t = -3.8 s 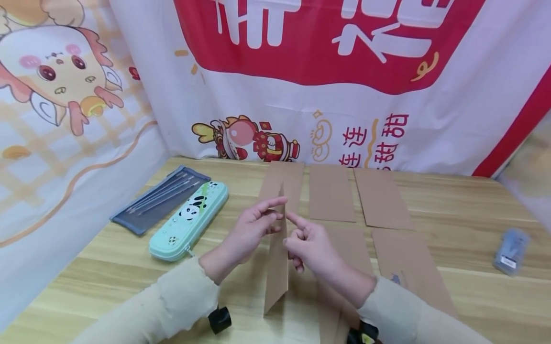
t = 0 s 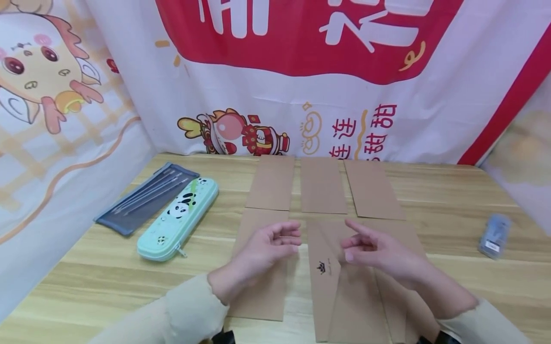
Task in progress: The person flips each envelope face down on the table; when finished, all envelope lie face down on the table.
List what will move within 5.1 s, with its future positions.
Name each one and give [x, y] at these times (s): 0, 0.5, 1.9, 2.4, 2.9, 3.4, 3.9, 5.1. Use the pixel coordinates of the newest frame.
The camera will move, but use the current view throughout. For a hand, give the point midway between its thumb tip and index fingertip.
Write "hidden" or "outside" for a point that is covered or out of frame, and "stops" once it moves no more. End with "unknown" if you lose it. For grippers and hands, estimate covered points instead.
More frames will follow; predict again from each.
brown kraft envelope: [343, 273] [342, 274] [317, 267] [299, 262] [299, 259] [313, 258] [320, 255] [320, 258]
left hand: [294, 237] [304, 243] [287, 236] [273, 226] [281, 214] [305, 209] [317, 209] [305, 200]
right hand: [340, 235] [361, 244] [338, 239] [317, 237] [309, 236] [312, 237] [331, 227] [309, 226]

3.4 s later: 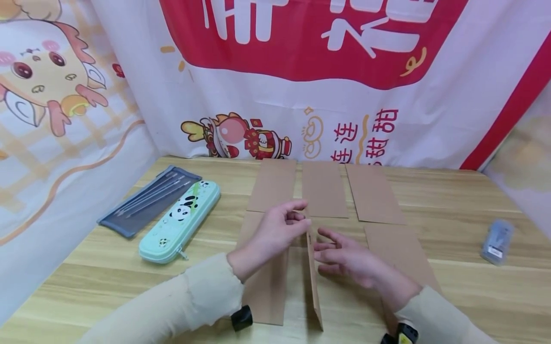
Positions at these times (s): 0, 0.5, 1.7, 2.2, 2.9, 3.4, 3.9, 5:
brown kraft envelope: [313, 262] [320, 259] [320, 261] [327, 255] [333, 235] [335, 254] [333, 270] [330, 271]
left hand: [305, 212] [317, 212] [305, 204] [315, 208] [296, 216] [300, 230] [300, 247] [298, 253]
right hand: [312, 240] [331, 230] [309, 229] [329, 224] [357, 219] [359, 237] [353, 253] [345, 256]

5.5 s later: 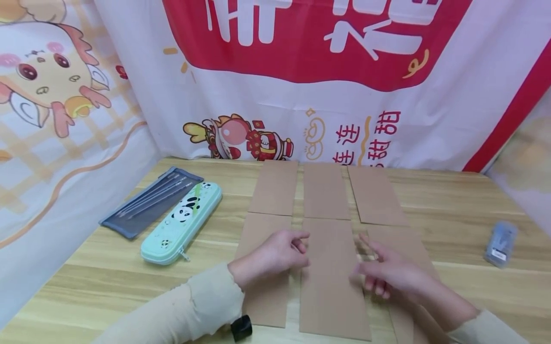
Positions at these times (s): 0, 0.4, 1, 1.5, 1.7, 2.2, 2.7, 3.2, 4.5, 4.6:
brown kraft envelope: [408, 276] [408, 276] [408, 276] [408, 276] [408, 276] [411, 281] [403, 280] [383, 276] [396, 266] [398, 266]
left hand: [306, 247] [334, 240] [367, 246] [372, 253] [376, 256] [378, 257] [370, 255] [353, 248] [393, 227] [394, 227]
right hand: [353, 249] [384, 232] [425, 242] [426, 251] [422, 252] [427, 255] [414, 253] [391, 250] [389, 243] [391, 244]

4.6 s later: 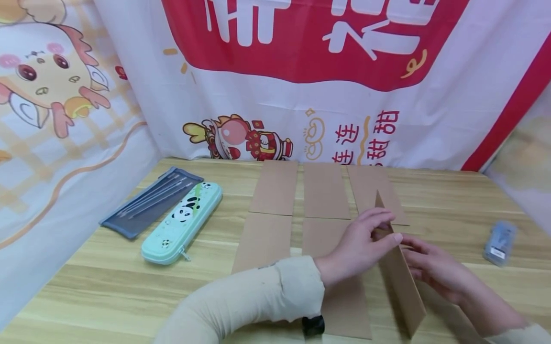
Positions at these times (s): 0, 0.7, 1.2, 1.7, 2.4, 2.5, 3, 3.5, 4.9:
brown kraft envelope: [398, 264] [402, 263] [404, 265] [407, 260] [412, 239] [410, 239] [408, 252] [408, 265] [403, 277]
left hand: [394, 226] [388, 223] [384, 226] [390, 228] [363, 221] [365, 221] [365, 227] [367, 240] [364, 259]
right hand: [391, 243] [396, 236] [392, 237] [408, 233] [439, 224] [438, 225] [431, 236] [426, 245] [418, 256]

